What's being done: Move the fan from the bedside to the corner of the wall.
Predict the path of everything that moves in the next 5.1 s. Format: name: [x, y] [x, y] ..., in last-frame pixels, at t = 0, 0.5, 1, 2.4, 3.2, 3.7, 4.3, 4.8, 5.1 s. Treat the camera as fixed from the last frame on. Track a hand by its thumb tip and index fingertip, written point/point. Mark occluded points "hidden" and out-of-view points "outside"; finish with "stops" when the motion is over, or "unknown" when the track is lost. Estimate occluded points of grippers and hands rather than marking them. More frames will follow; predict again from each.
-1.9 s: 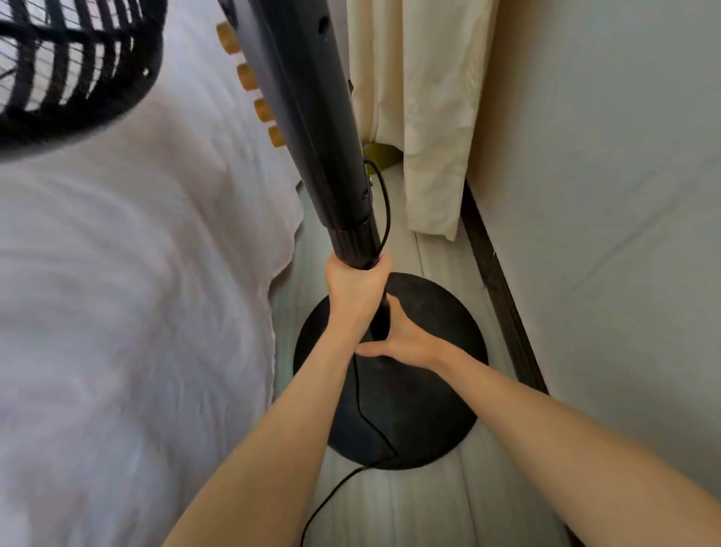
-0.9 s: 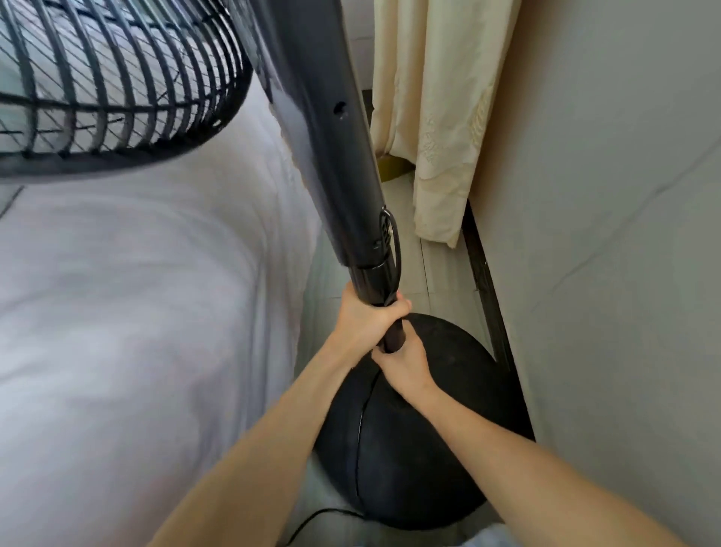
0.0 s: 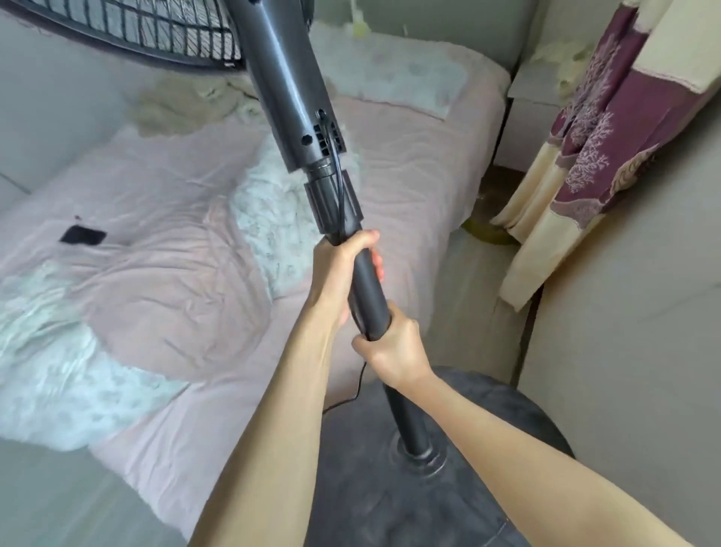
black pedestal fan: [320, 167] outside hidden hidden hidden outside outside outside outside
left hand: [381, 236]/[373, 245] outside unknown
right hand: [357, 338]/[368, 323] outside outside outside outside outside outside outside outside

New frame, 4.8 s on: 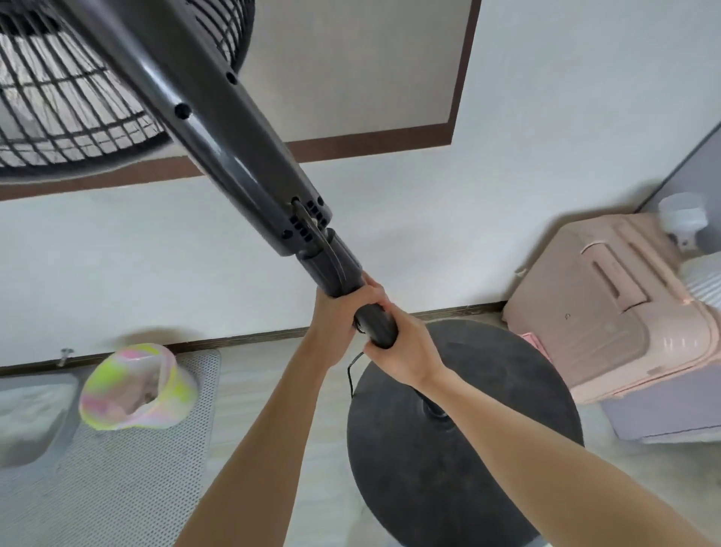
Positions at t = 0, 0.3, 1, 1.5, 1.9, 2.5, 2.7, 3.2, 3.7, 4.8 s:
black pedestal fan: [310, 242] [294, 254] [334, 359] [341, 369] [341, 373] [316, 368] [330, 356] [386, 329] [418, 327] [406, 336]
left hand: [384, 298]/[375, 296] [370, 283]/[367, 281] [378, 357]/[376, 358] [381, 364]/[379, 363] [378, 367]/[376, 367] [355, 368]/[355, 371] [369, 365]/[363, 365] [408, 350]/[405, 346] [431, 347]/[431, 340] [415, 360]/[417, 354]
right hand: [368, 340]/[367, 310] [367, 322]/[366, 303] [381, 370]/[379, 361] [391, 372]/[389, 363] [390, 377]/[389, 369] [358, 383]/[358, 374] [363, 378]/[364, 371] [395, 365]/[394, 355] [413, 353]/[415, 344] [406, 365]/[408, 358]

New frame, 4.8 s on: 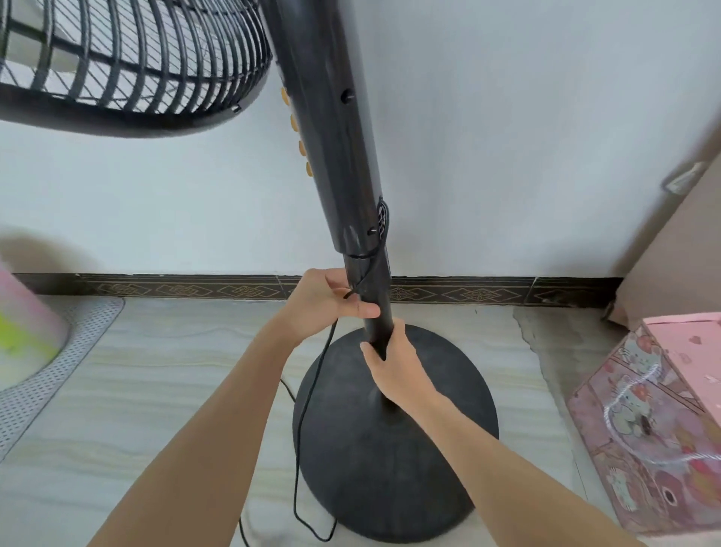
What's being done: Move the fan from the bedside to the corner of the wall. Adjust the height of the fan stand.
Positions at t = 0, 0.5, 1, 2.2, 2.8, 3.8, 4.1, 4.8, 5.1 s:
black pedestal fan: [363, 248] [350, 260] [350, 260] [350, 267] [348, 275] [407, 249] stops
left hand: [374, 313]/[380, 296] [321, 274]/[338, 245] [341, 285]/[362, 257] [380, 262]/[368, 250] [383, 298]/[380, 285] [412, 287]/[420, 254] [426, 280]/[413, 241] [434, 275]/[404, 239] [419, 285]/[415, 252]
right hand: [365, 339]/[375, 326] [356, 329]/[344, 294] [415, 283]/[419, 329] [340, 320]/[342, 318] [337, 344]/[346, 321] [386, 318]/[395, 298] [390, 319]/[400, 286] [398, 321]/[400, 291] [397, 324]/[397, 294]

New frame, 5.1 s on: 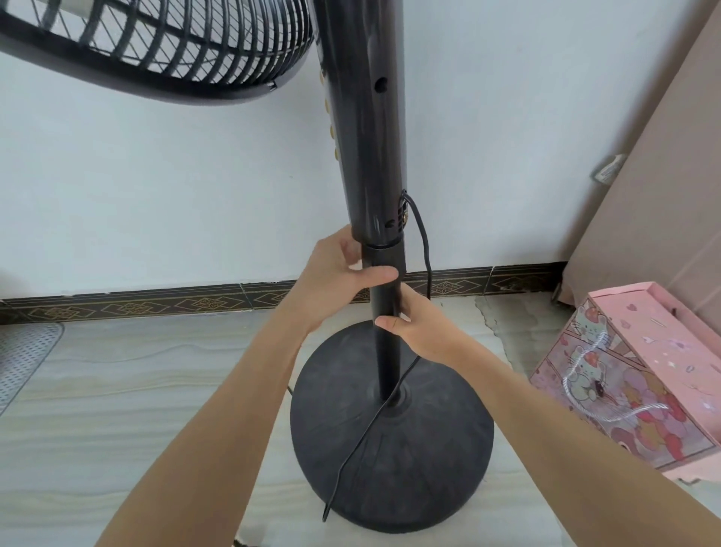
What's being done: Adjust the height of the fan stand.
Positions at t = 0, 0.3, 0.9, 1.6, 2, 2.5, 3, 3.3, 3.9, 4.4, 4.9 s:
left hand: [393, 273]/[387, 242] [392, 273]/[392, 241] [391, 267]/[365, 223] [400, 263]/[369, 229] [403, 268]/[368, 230] [398, 259]/[365, 230] [398, 202]/[375, 165] [398, 190]/[368, 171] [367, 238]/[367, 190] [403, 259]/[374, 229] [421, 246]/[394, 228]
right hand: [373, 316]/[371, 287] [374, 315]/[371, 286] [375, 316]/[372, 288] [376, 314]/[374, 286] [374, 315]/[373, 288] [375, 316]/[374, 288] [352, 260]/[392, 242] [371, 266]/[366, 241] [389, 284]/[366, 260] [378, 316]/[372, 290] [374, 315]/[370, 291]

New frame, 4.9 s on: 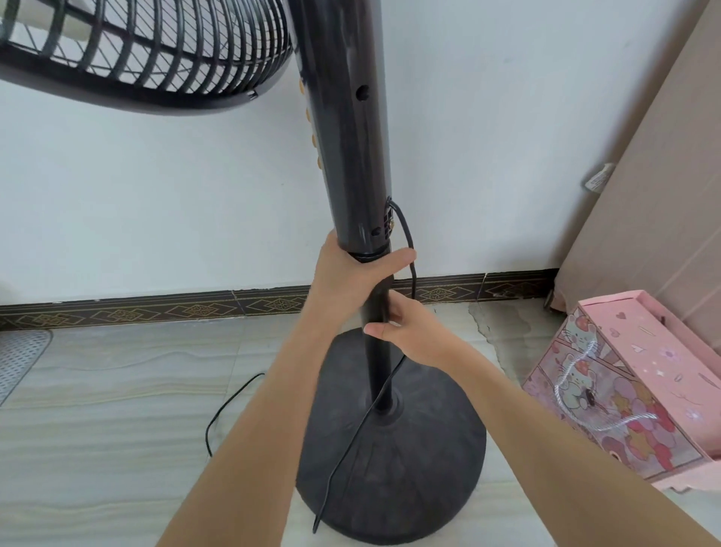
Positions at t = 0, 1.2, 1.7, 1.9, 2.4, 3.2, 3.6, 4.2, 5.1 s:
black pedestal fan: [365, 248] [361, 241] [359, 208] [355, 169] [370, 125] [366, 31] [377, 34] [353, 69] [359, 63]
left hand: [410, 256]/[383, 238] [405, 231]/[355, 198] [405, 197]/[352, 154] [404, 145]/[346, 103] [418, 66]/[353, 10] outside outside [407, 129]/[389, 140] [408, 125]/[389, 123]
right hand: [364, 325]/[360, 300] [348, 315]/[353, 298] [351, 311]/[359, 295] [356, 311]/[364, 295] [379, 335]/[389, 327] [352, 227]/[365, 232] [348, 210]/[363, 237] [355, 216]/[377, 238] [359, 240]/[366, 219]

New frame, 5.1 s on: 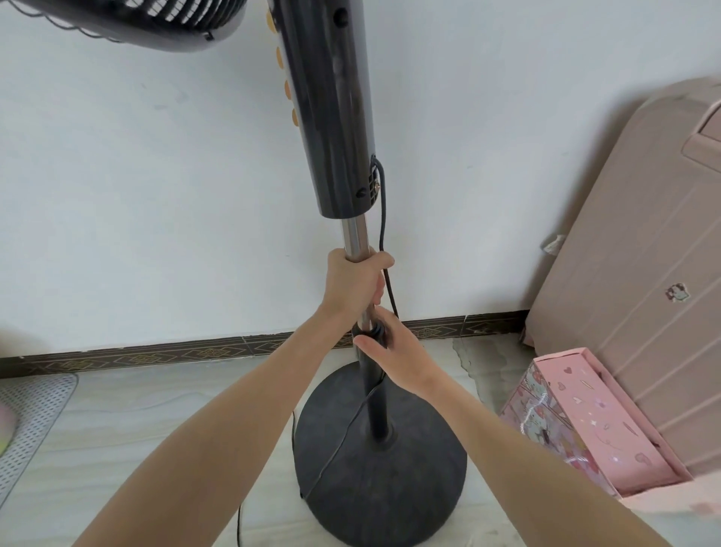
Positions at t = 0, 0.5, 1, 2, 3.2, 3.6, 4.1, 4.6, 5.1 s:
right hand: [353, 337]/[358, 312] [393, 340]/[369, 323] [474, 367]/[485, 369] [375, 352]/[348, 321] [355, 356]/[364, 328] [359, 358]/[362, 327] [402, 352]/[380, 323] [370, 360]/[356, 317] [357, 356]/[356, 325]

